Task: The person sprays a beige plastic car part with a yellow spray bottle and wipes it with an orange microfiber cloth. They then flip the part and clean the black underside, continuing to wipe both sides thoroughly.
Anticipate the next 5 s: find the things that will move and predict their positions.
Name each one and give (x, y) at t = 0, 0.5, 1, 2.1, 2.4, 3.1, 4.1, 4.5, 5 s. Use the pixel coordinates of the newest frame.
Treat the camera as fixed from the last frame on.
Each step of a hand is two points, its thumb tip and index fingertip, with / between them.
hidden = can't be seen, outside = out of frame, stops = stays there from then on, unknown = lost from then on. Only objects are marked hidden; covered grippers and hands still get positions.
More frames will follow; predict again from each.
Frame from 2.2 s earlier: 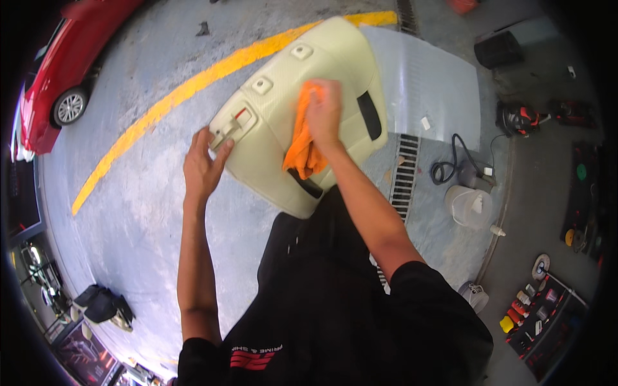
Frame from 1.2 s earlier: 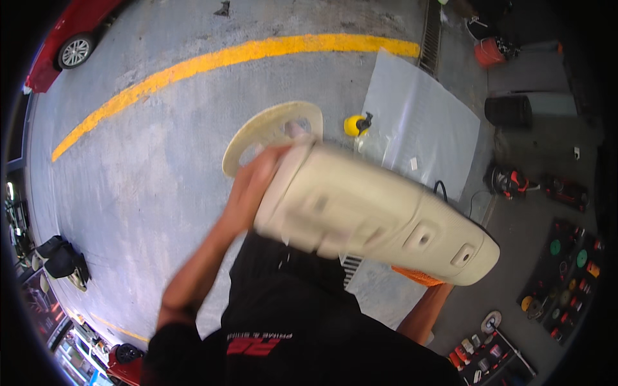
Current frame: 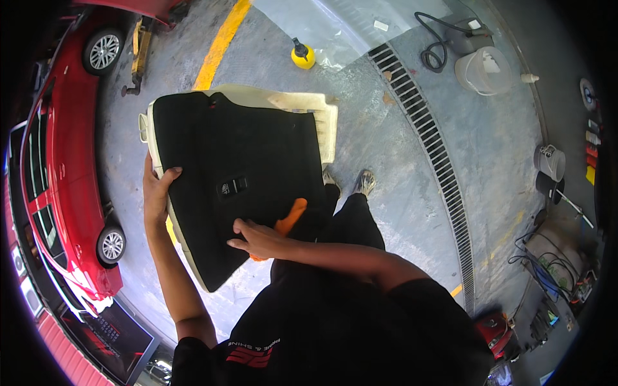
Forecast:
beige car seat backrest with black back: (232, 179) (221, 145) (243, 132) stops
orange microfiber cloth: (285, 222) (280, 194) (397, 201) (345, 157) (348, 137) (357, 130) (365, 128) stops
yellow pump spray bottle: (302, 56) (302, 56) (302, 56) (291, 47) stops
left hand: (179, 169)/(160, 142) (172, 128)/(156, 98) (167, 120)/(146, 105) (359, 158)/(358, 173) (360, 131)/(365, 144) (368, 121)/(374, 138) (378, 119)/(383, 137) (380, 120)/(385, 138) (377, 116)/(383, 135)
right hand: (233, 241)/(241, 231) (249, 193)/(265, 180) (357, 176)/(360, 180) (296, 52)/(299, 51) (297, 48)/(300, 49) (302, 51)/(308, 53) (305, 46)/(311, 52) stops

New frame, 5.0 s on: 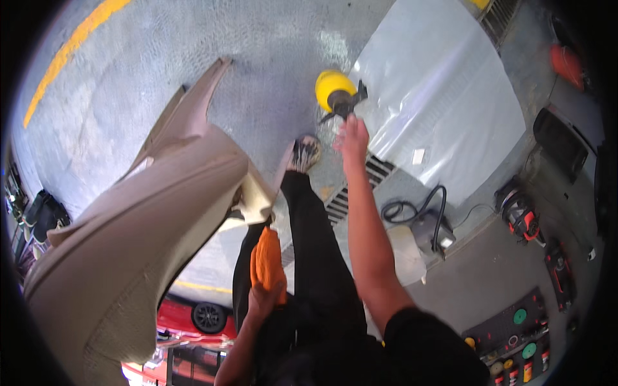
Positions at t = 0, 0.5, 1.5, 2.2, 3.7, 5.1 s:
orange microfiber cloth: (267, 262) (267, 261) (189, 260) (153, 273) (174, 295) (165, 286)
yellow pump spray bottle: (337, 93) (333, 94) outside outside outside outside
left hand: (282, 282)/(268, 287) (281, 283)/(267, 287) (196, 271)/(185, 259) (158, 277)/(154, 269) (179, 301)/(173, 291) (169, 292)/(164, 281)
right hand: (353, 118)/(345, 125) (355, 120)/(353, 121) outside/(318, 385) outside outside outside

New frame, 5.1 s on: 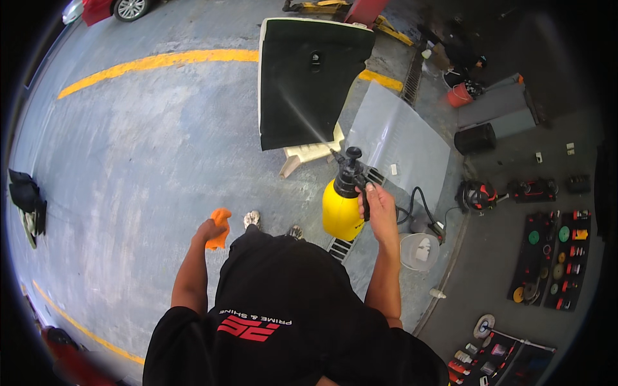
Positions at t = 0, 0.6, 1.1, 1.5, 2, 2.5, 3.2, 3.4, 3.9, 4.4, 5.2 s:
orange microfiber cloth: (219, 227) (220, 227) (222, 221) (223, 226) (226, 224) (227, 223) (226, 229) (231, 222) (227, 231) stops
yellow pump spray bottle: (344, 203) (343, 233) (354, 233) (357, 214) (342, 229) (362, 206) (380, 212) (368, 225) (386, 212) (364, 237) (370, 231)
right hand: (370, 184)/(358, 191) (357, 211)/(350, 221) (370, 213)/(362, 222) (388, 213)/(373, 215) (362, 209)/(353, 219) (397, 209)/(381, 210) (419, 217)/(403, 214) (401, 215)/(386, 218) (427, 216)/(411, 212) (394, 213)/(383, 219) (404, 211)/(391, 216)

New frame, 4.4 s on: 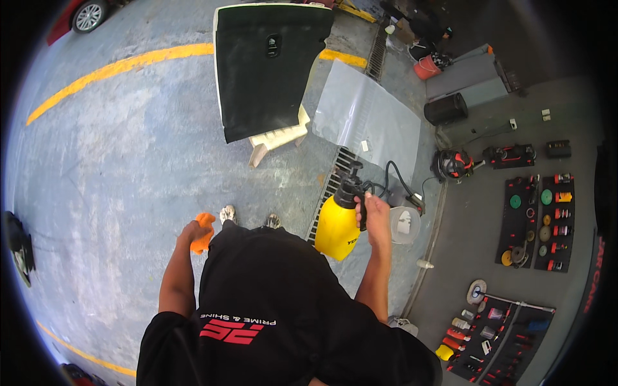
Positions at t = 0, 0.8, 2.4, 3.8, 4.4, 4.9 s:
orange microfiber cloth: (203, 233) (204, 232) (208, 244) (258, 177) (278, 173) (312, 125)
yellow pump spray bottle: (340, 220) (347, 212) (384, 193) (319, 146) (315, 153) (313, 156)
left hand: (211, 230)/(201, 228) (212, 230)/(201, 228) (218, 242)/(208, 245) (264, 181)/(251, 185) (282, 178)/(271, 174) (298, 116)/(296, 104)
right hand: (369, 191)/(357, 199) (379, 188)/(365, 195) (392, 167)/(384, 179) (318, 165)/(317, 163) (319, 167)/(317, 163) (310, 122)/(307, 121)

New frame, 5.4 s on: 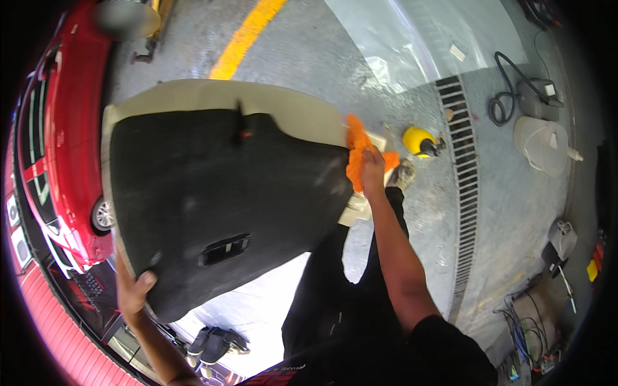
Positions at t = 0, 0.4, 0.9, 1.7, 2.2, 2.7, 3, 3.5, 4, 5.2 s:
beige car seat backrest with black back: (222, 188) (240, 184) (236, 184) (241, 216) (249, 200) (251, 201) (249, 201) (246, 205) (252, 207) (247, 200)
orange microfiber cloth: (361, 154) (207, 224) (164, 286) (151, 195) (176, 270) (175, 306) (169, 292) (204, 304) (195, 292) (201, 237)
left hand: (148, 274)/(122, 230) (126, 250)/(123, 201) (137, 229)/(137, 191) (148, 223)/(147, 187) (157, 220)/(151, 176) (167, 234)/(151, 171) (167, 231)/(156, 168) (164, 235)/(149, 173) (159, 233)/(152, 176) (138, 196)/(140, 151)
right hand: (364, 150)/(361, 145) (161, 234)/(166, 200) (131, 260)/(122, 247) (130, 191)/(143, 169) (152, 260)/(165, 252) (163, 305)/(170, 301) (164, 297)/(171, 296) (197, 302)/(202, 302) (186, 293)/(183, 295) (167, 234)/(180, 215)

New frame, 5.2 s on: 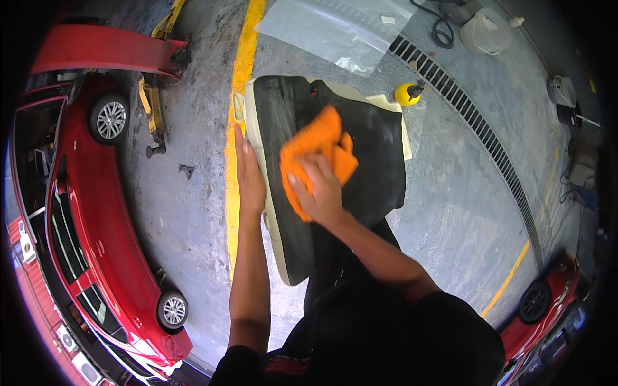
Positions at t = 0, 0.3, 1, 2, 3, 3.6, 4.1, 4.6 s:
beige car seat backrest with black back: (323, 169) (329, 163) (327, 158) (330, 157) (327, 153) (319, 157) (318, 157) (326, 155)
orange microfiber cloth: (317, 156) (312, 103) (352, 136) (348, 134) (372, 113) (397, 134) (398, 126) (343, 143)
left hand: (259, 149)/(245, 130) (267, 130)/(249, 113) (272, 135)/(244, 113) (272, 135)/(245, 112) (255, 143)/(238, 127) (228, 157)/(232, 158) (230, 163)/(223, 152) (274, 123)/(248, 109)
right hand: (289, 170)/(296, 151) (279, 79)/(282, 68) (328, 133)/(329, 120) (312, 117)/(314, 107) (356, 102)/(361, 102) (392, 108)/(394, 114) (385, 109)/(387, 111) (305, 149)/(311, 136)

